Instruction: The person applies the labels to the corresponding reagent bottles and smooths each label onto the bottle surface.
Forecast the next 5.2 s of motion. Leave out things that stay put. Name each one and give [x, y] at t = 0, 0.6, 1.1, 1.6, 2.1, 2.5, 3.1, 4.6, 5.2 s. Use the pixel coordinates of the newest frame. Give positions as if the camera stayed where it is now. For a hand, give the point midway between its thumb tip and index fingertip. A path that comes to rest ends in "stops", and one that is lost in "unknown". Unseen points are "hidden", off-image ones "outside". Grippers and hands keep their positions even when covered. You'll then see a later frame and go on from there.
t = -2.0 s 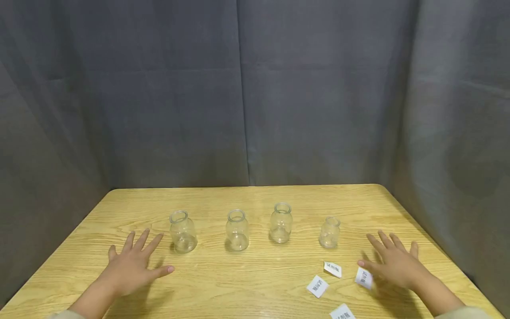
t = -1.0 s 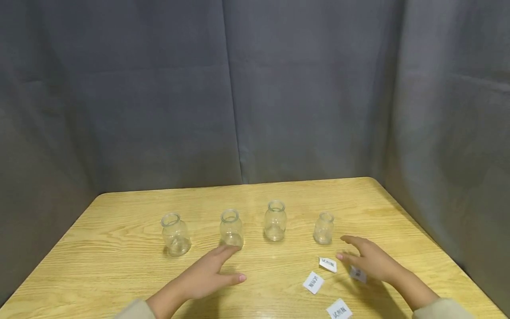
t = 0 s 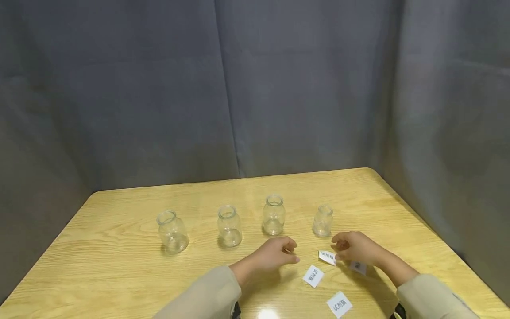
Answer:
white printed label: [327, 257] [327, 257] [323, 250] [317, 247] [313, 246] [312, 247] [309, 247] [302, 250] [295, 245]
left hand: [297, 247] [314, 247] [313, 243] [307, 238] [303, 237] [302, 237] [299, 239] [291, 244] [288, 243]
right hand: [328, 245] [327, 251] [324, 241] [317, 237] [310, 237] [305, 239] [303, 238] [298, 240] [304, 237]

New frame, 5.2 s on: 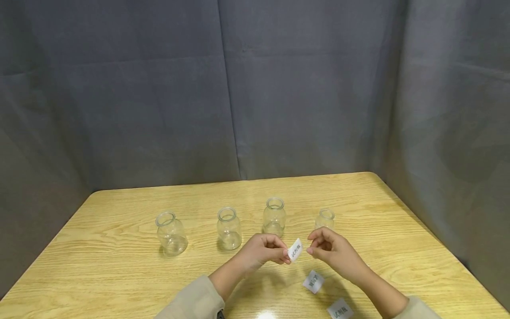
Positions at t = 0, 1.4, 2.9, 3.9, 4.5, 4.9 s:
white printed label: [295, 250] [298, 261] [307, 256] [305, 262] stops
blank white label backing paper: hidden [294, 261] [286, 262] [276, 289] stops
left hand: [288, 247] [293, 254] [283, 251] [280, 263] [293, 253] [295, 252]
right hand: [304, 241] [295, 255] [304, 252] stops

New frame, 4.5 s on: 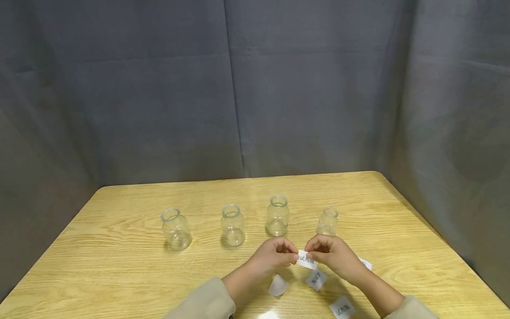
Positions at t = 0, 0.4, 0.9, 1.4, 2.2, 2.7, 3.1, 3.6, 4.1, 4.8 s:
white printed label: [307, 260] [308, 258] [312, 249] [320, 244] [328, 237] [331, 235] stops
left hand: [296, 250] [298, 249] [304, 242] [311, 238] [318, 233] [320, 232] [321, 228] [320, 228] [320, 227] [322, 223]
right hand: [304, 248] [305, 246] [315, 242] [324, 238] [331, 232] [333, 230] [335, 228] [334, 227] [334, 227] [328, 223]

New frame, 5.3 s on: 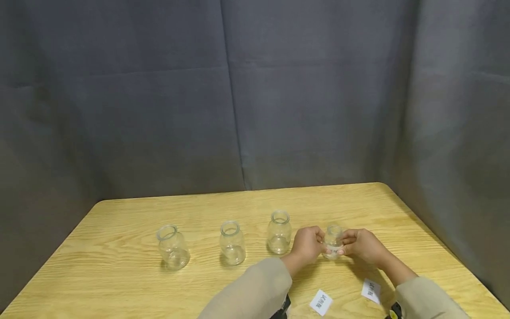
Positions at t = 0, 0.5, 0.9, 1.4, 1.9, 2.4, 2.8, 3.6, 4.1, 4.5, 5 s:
white printed label: [371, 291] [371, 291] [371, 291] [371, 290] [370, 290] [347, 268] [336, 262] [323, 253] [314, 251] [313, 258] [313, 261]
left hand: [324, 240] [321, 237] [320, 246] [323, 260] [324, 264] [323, 257] [323, 256] [315, 245] [308, 249] [307, 249] [304, 255]
right hand: [332, 242] [339, 241] [350, 255] [363, 277] [364, 274] [344, 253] [336, 248] [321, 253] [317, 246] [314, 247] [309, 251]

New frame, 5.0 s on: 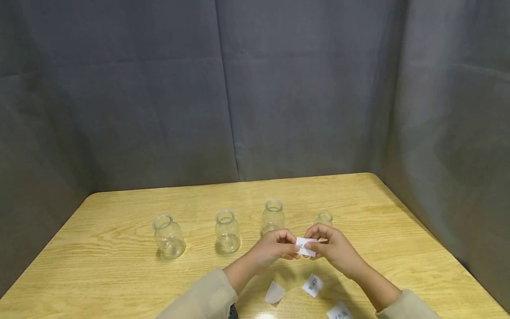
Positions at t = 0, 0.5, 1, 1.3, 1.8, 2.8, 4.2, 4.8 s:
white printed label: [306, 246] [303, 254] [302, 259] [302, 260] [301, 261] [296, 251] [295, 264] [294, 260]
left hand: [297, 241] [293, 246] [292, 250] [292, 252] [291, 253] [288, 248] [281, 249] [271, 255]
right hand: [302, 237] [299, 242] [297, 246] [297, 248] [296, 248] [300, 246] [296, 256] [296, 251]

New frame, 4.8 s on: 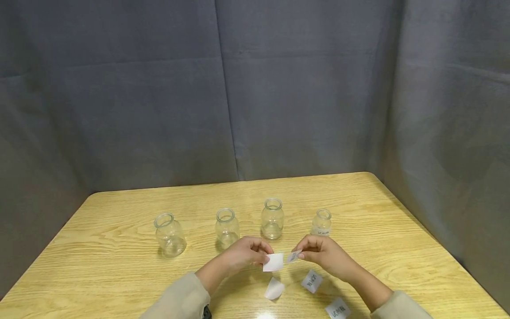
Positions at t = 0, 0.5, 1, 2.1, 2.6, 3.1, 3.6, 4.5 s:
white printed label: [293, 257] [291, 255] [281, 252] [278, 236] [275, 233] stops
blank white label backing paper: [273, 262] [259, 275] stops
left hand: [271, 252] [260, 259] [266, 248] [271, 230] [269, 228] [268, 227] [268, 226] [269, 221]
right hand: [295, 249] [289, 244] [281, 243] [283, 230] [281, 226] [279, 224] [280, 224] [280, 219]

